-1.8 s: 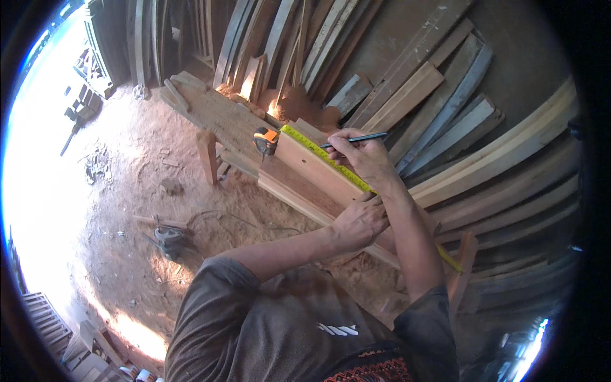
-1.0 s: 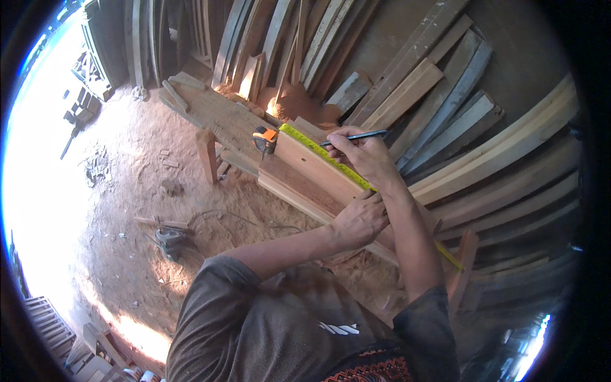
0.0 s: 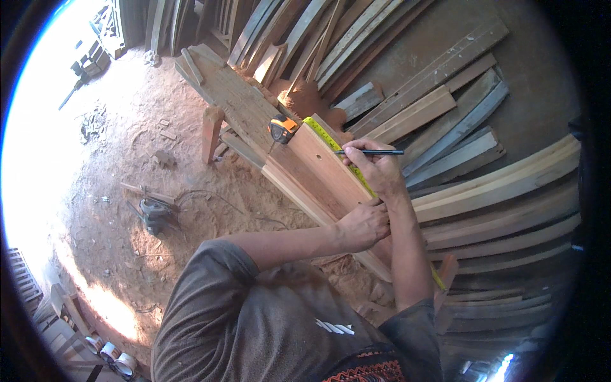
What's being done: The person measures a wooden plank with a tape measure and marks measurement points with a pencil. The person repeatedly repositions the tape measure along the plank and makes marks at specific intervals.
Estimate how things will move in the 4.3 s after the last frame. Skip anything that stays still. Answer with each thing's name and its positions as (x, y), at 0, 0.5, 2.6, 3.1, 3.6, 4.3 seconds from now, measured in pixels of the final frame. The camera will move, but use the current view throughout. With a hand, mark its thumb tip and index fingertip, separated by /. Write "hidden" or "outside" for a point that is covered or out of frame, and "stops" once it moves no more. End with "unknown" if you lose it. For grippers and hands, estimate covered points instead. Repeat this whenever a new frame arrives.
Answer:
yellow tape measure with orange and black case: (344, 158) (349, 170) (359, 185) (345, 178) (362, 182) (369, 186)
dark blue pencil: (371, 152) (400, 156) hidden hidden hidden hidden
left hand: (382, 232)/(388, 226) (377, 231)/(386, 224) (374, 223)/(386, 218) (383, 234)/(400, 224) (390, 243)/(403, 233) (392, 242)/(403, 233)
right hand: (349, 149)/(346, 148) (384, 145)/(373, 140) (443, 287)/(444, 281) (437, 296)/(446, 288) (450, 290)/(451, 285) (449, 290)/(451, 285)

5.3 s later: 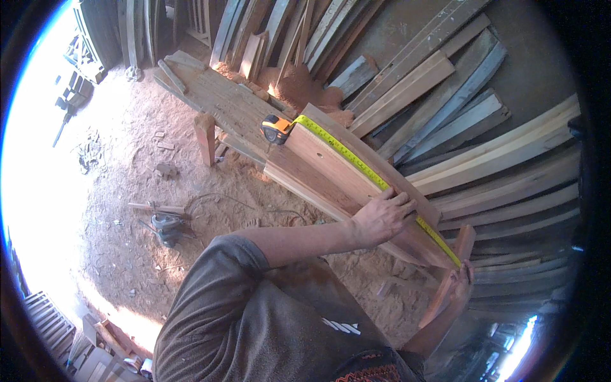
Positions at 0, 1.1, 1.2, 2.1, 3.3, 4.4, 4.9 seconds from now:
yellow tape measure with orange and black case: (361, 165) (345, 170) (343, 168) (412, 224) (342, 166) (341, 152) (342, 157)
dark blue pencil: hidden hidden hidden (449, 265) hidden (364, 124) (368, 124)
left hand: (398, 226)/(411, 214) (387, 223)/(403, 210) (386, 221)/(401, 210) (353, 192)/(367, 187) (377, 210)/(388, 200) (388, 223)/(403, 210) (387, 223)/(400, 212)
right hand: (464, 266)/(465, 261) (459, 267)/(460, 262) (458, 266)/(458, 261) (446, 253)/(442, 251) (461, 251)/(458, 242) (340, 125)/(336, 129) (345, 125)/(342, 132)

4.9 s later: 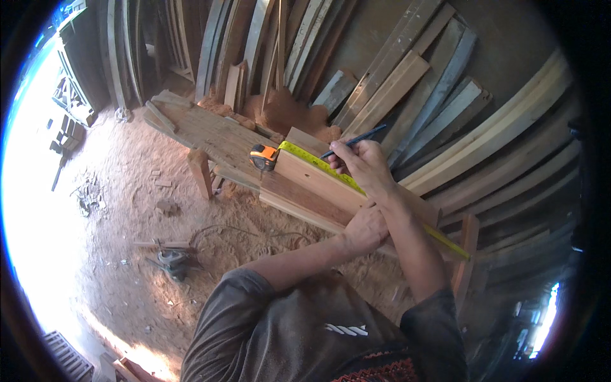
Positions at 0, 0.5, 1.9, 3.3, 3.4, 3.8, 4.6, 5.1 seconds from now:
yellow tape measure with orange and black case: (336, 175) (335, 174) (338, 170) (395, 214) (398, 219) (410, 227) (415, 227) (416, 225)
dark blue pencil: (355, 140) (354, 141) (359, 144) (461, 258) (458, 263) (459, 260) (462, 256) (464, 260)
left hand: (388, 231)/(398, 219) (388, 232)/(400, 217) (393, 230)/(403, 215) (367, 210)/(378, 203) (364, 210)/(373, 203) (356, 209)/(358, 201) (357, 207)/(363, 201) (367, 211)/(374, 206)
right hand: (334, 144)/(332, 151) (332, 145)/(329, 150) (335, 150)/(335, 154) (458, 246)/(463, 241) (453, 250)/(457, 245) (451, 252)/(453, 247) (454, 249)/(454, 245) (457, 250)/(456, 247)

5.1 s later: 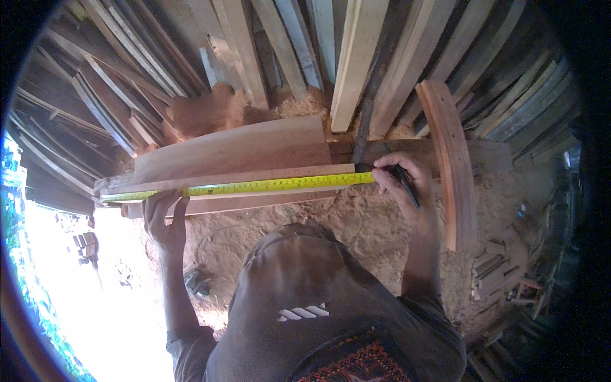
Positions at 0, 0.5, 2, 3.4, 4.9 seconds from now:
dark blue pencil: (404, 183) (398, 178) (388, 173) (408, 152) (357, 153)
right hand: (376, 173)/(377, 167) (372, 171)/(372, 163) (360, 171)/(360, 164) (382, 148)/(371, 136) (325, 163)/(325, 160)

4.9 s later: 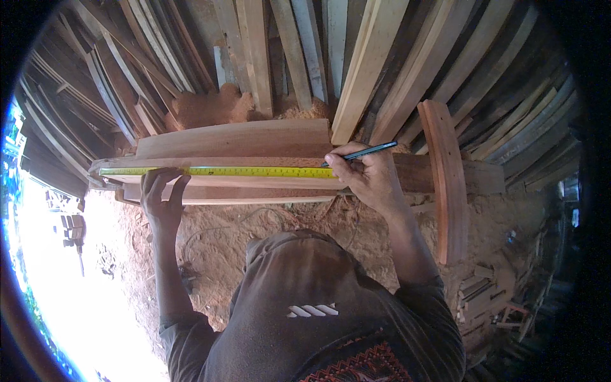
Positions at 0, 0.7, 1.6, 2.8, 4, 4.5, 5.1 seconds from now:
yellow tape measure with orange and black case: hidden (230, 170) (230, 170) (237, 172) (246, 175) stops
dark blue pencil: (361, 153) (361, 152) (360, 152) (398, 184) (419, 185) stops
right hand: (330, 159)/(330, 158) (329, 159)/(330, 156) (329, 159)/(330, 158) (368, 172)/(369, 170) (390, 177)/(390, 179) stops

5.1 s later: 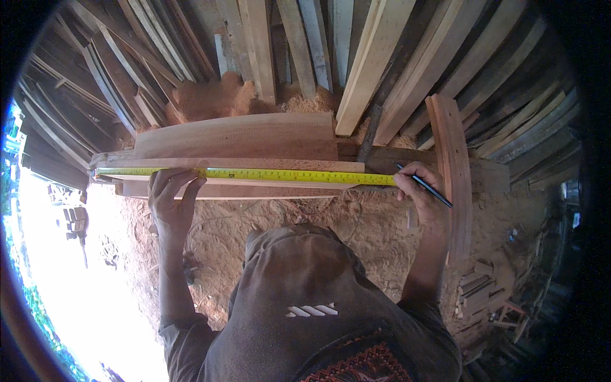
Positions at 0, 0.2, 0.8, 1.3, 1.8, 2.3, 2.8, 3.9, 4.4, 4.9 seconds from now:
dark blue pencil: (425, 185) (425, 185) (409, 190) (404, 184) (407, 179) (400, 159) (399, 159) (399, 160) (401, 159) (413, 193)
right hand: (398, 178)/(398, 179) (398, 178)/(398, 179) (383, 178)/(382, 178) (370, 175)/(367, 174) (382, 163)/(377, 155) (369, 163)/(367, 164) (367, 164)/(366, 162) (367, 166)/(367, 163) (368, 164)/(368, 162) (387, 177)/(385, 172)

